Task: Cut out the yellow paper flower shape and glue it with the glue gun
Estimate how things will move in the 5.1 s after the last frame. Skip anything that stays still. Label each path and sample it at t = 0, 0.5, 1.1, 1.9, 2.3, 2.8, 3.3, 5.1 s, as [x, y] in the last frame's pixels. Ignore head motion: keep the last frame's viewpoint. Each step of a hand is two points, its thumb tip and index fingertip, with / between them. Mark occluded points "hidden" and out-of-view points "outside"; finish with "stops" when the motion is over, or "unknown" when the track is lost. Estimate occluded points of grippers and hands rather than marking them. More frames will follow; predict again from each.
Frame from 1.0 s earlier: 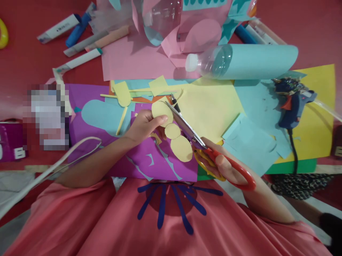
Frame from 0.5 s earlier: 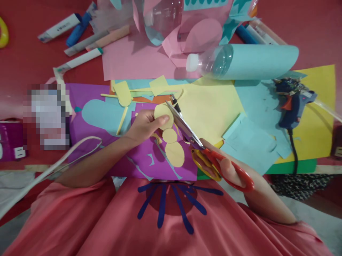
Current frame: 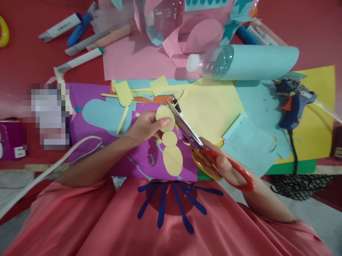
yellow three-lobed paper cutout: [169, 139] [166, 136] [162, 136] [159, 135] [160, 126] [165, 124] [171, 122] [172, 107]
red and yellow handled scissors: [205, 150] [208, 149] [212, 150] [222, 127] [225, 119] [239, 106] stops
blue hot glue gun: [294, 101] [294, 101] [294, 101] [294, 101] [294, 101] [294, 101] [294, 101] [312, 103]
left hand: [171, 121]/[163, 130] [172, 121]/[166, 130] [174, 120]/[168, 130] [174, 121]/[168, 131] [169, 109]/[167, 122] unknown
right hand: [220, 157]/[186, 154] [224, 158]/[195, 154] [228, 160]/[197, 155] unknown

